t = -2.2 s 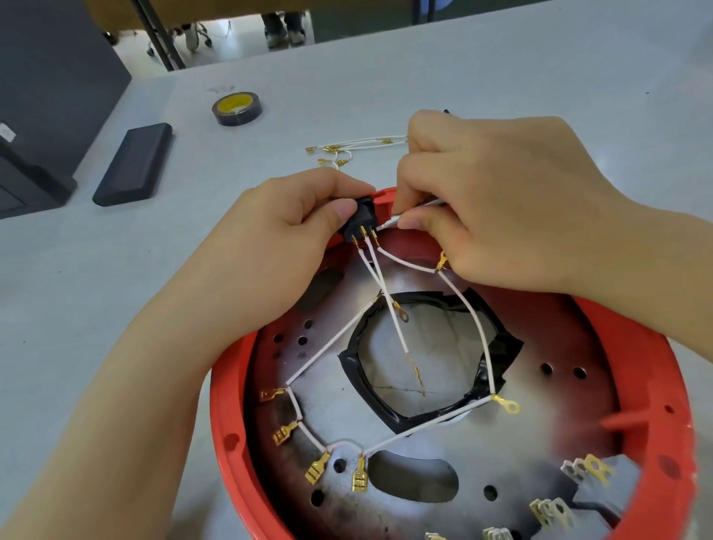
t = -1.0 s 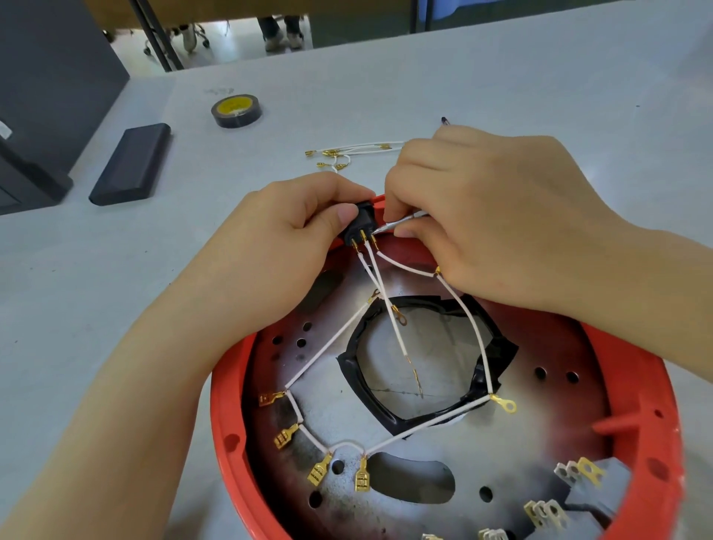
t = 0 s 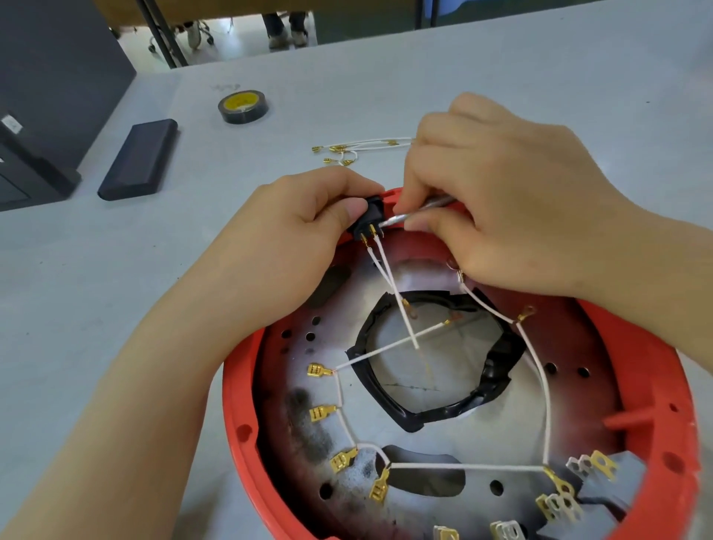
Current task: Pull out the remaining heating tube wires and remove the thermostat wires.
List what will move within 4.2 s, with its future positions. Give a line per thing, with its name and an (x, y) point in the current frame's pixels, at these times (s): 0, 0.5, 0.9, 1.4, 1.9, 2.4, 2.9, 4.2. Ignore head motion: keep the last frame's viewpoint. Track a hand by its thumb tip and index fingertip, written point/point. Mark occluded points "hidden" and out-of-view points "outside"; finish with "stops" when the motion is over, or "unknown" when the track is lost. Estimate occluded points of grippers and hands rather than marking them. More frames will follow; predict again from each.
small silver screwdriver: (429, 206) (473, 137) (492, 234) (503, 285) (532, 234) (608, 120) (687, 83) (390, 109)
long white wire harness with several brass terminals: (410, 465) (410, 465) (410, 465) (422, 452) (434, 497) (569, 497) (529, 363) (366, 150)
left hand: (361, 196)/(396, 193) (358, 197)/(396, 189) (361, 196)/(403, 190) (357, 196)/(396, 189) (354, 203)/(388, 189) (469, 357)/(461, 387) (475, 121)/(488, 128) (362, 153)/(343, 113)
right hand: (404, 211)/(409, 207) (452, 152)/(450, 126) (508, 242)/(426, 232) (471, 321)/(428, 287) (494, 268)/(497, 233) (522, 172)/(563, 114) (556, 121)/(652, 66) (395, 117)/(381, 108)

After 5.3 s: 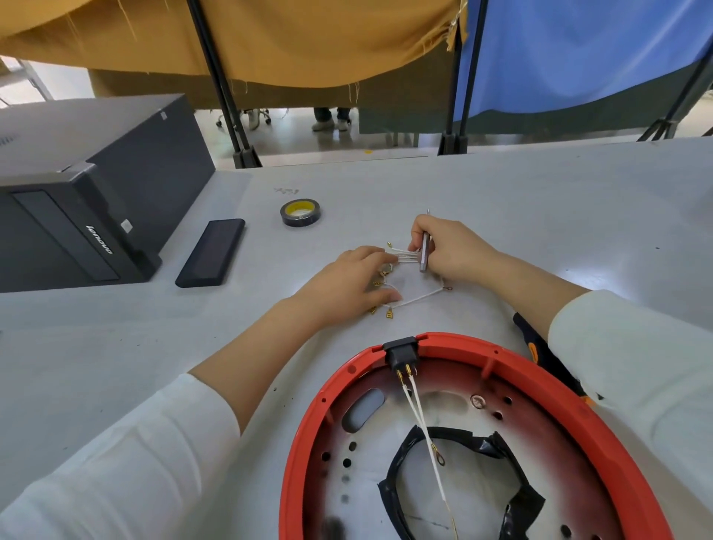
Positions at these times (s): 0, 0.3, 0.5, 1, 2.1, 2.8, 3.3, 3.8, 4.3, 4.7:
small silver screwdriver: (424, 247) (447, 249) (472, 333) (519, 318) (488, 329) (481, 327) (489, 329) (488, 345) (487, 348) (480, 322)
left hand: (399, 292)/(394, 256) (382, 269)/(387, 265) (399, 324)/(413, 325) (397, 328)/(414, 334) (404, 337)/(428, 316) (405, 338)/(426, 318) (407, 339)/(429, 324) (405, 338)/(426, 321) (404, 336)/(423, 321) (401, 334)/(425, 323)
right hand: (437, 255)/(416, 248) (411, 254)/(433, 251) (417, 343)/(451, 337) (452, 297)/(478, 309) (431, 326)/(464, 341) (428, 331)/(453, 337) (431, 334)/(454, 345) (447, 353)/(458, 344) (442, 346)/(462, 347) (427, 329)/(451, 336)

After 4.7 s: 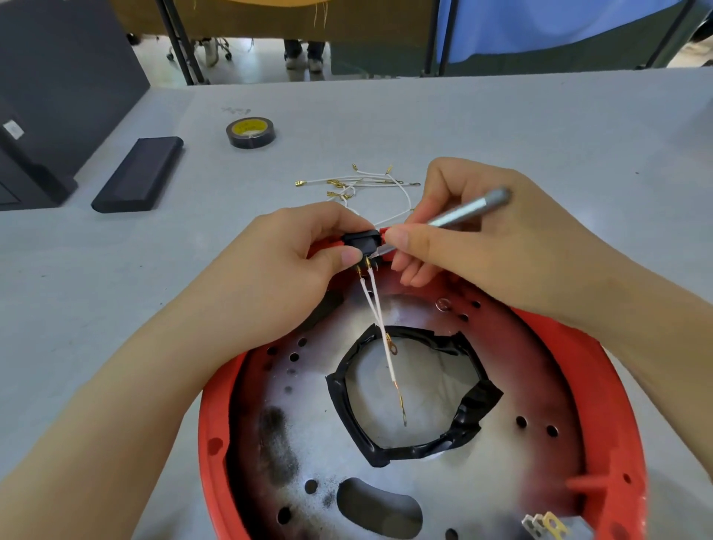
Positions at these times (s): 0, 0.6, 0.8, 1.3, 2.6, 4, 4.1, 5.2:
small silver screwdriver: (448, 218) (418, 206) (440, 189) (426, 214) (438, 208) (413, 257) (424, 233) (378, 382)
white wire with ring terminal: (384, 337) (384, 337) (384, 337) (384, 337) (384, 337) (384, 337) (384, 337) (354, 390)
right hand: (385, 231)/(414, 237) (370, 215)/(391, 229) (388, 189)/(409, 209) (372, 227)/(393, 237) (381, 215)/(417, 231) (352, 287)/(388, 287) (361, 252)/(403, 260) (334, 407)/(364, 398)

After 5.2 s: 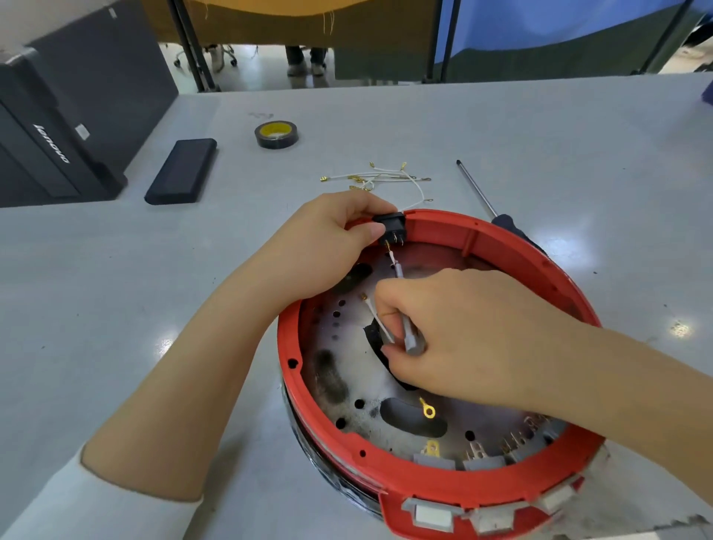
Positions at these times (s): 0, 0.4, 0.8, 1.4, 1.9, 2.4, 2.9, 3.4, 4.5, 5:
small silver screwdriver: (409, 323) (481, 270) (443, 153) (399, 160) (413, 145) (459, 172) (423, 191) (423, 211) (424, 213) (429, 217)
white wire with ring terminal: (388, 334) (429, 308) (427, 181) (380, 184) (385, 189) stops
left hand: (378, 224)/(400, 210) (377, 227)/(399, 214) (380, 226)/(405, 212) (376, 222)/(404, 208) (377, 221)/(403, 208) (376, 232)/(402, 224) (368, 232)/(397, 227) stops
right hand: (373, 345)/(400, 332) (426, 307)/(453, 289) (413, 173)/(428, 166) (387, 186)/(395, 176) (370, 141)/(391, 163) (463, 98)/(400, 170) (367, 163)/(401, 212) (365, 184)/(407, 221) (367, 186)/(404, 229) (371, 189)/(405, 230)

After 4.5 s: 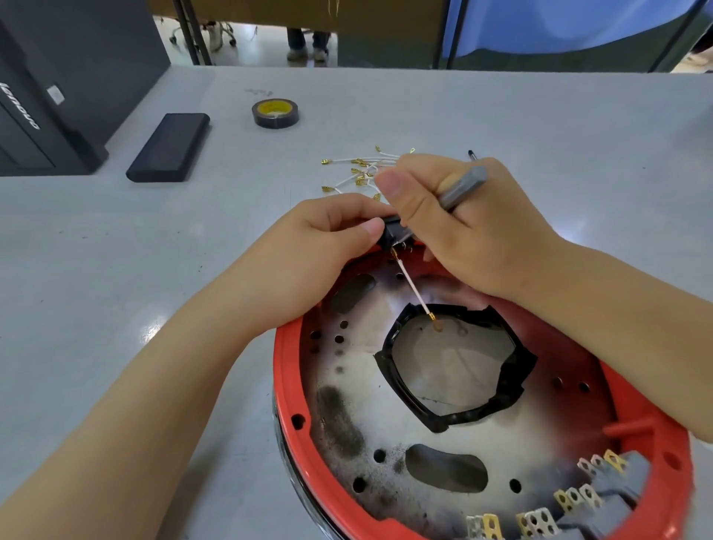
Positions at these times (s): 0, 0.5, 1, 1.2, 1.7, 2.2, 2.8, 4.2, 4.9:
small silver screwdriver: (448, 200) (454, 206) (448, 251) (455, 224) (450, 178) (449, 220) (449, 241) (474, 186) (487, 245)
left hand: (380, 224)/(415, 222) (380, 221)/(412, 221) (386, 229)/(410, 237) (381, 225)/(413, 223) (378, 223)/(409, 222) (379, 226)/(414, 232) (382, 228)/(408, 234) (379, 230)/(411, 228) (382, 232)/(410, 226)
right hand: (383, 166)/(422, 219) (389, 169)/(424, 220) (379, 201)/(398, 245) (393, 178)/(416, 229) (397, 142)/(424, 212) (384, 177)/(420, 220) (373, 199)/(415, 229) (412, 210)/(434, 214) (432, 241)/(457, 241)

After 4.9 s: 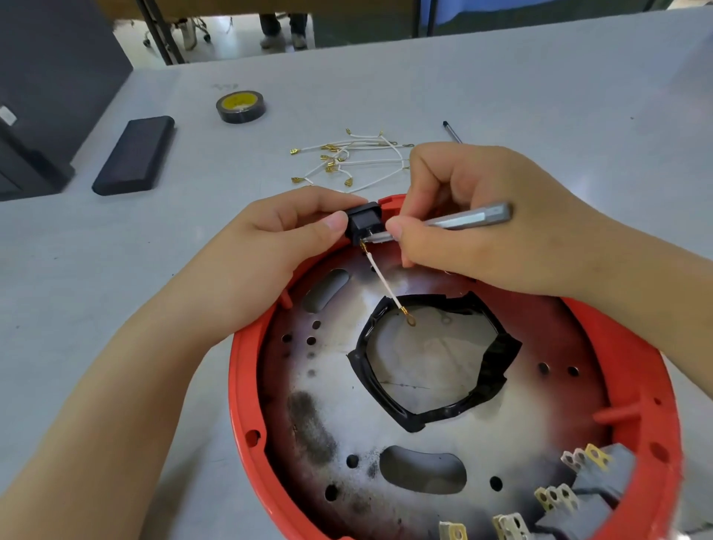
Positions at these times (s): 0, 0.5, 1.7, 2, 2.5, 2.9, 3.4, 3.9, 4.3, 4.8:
small silver screwdriver: (446, 223) (438, 243) (448, 227) (438, 236) (435, 250) (412, 191) (404, 179) (419, 168) (414, 179) (414, 165)
right hand: (388, 225)/(415, 223) (382, 242)/(407, 237) (387, 230)/(417, 225) (382, 237)/(414, 233) (367, 246)/(392, 240) (354, 213)/(388, 217) (352, 199)/(383, 207) (367, 181)/(395, 193) (363, 200)/(386, 206) (359, 183)/(391, 195)

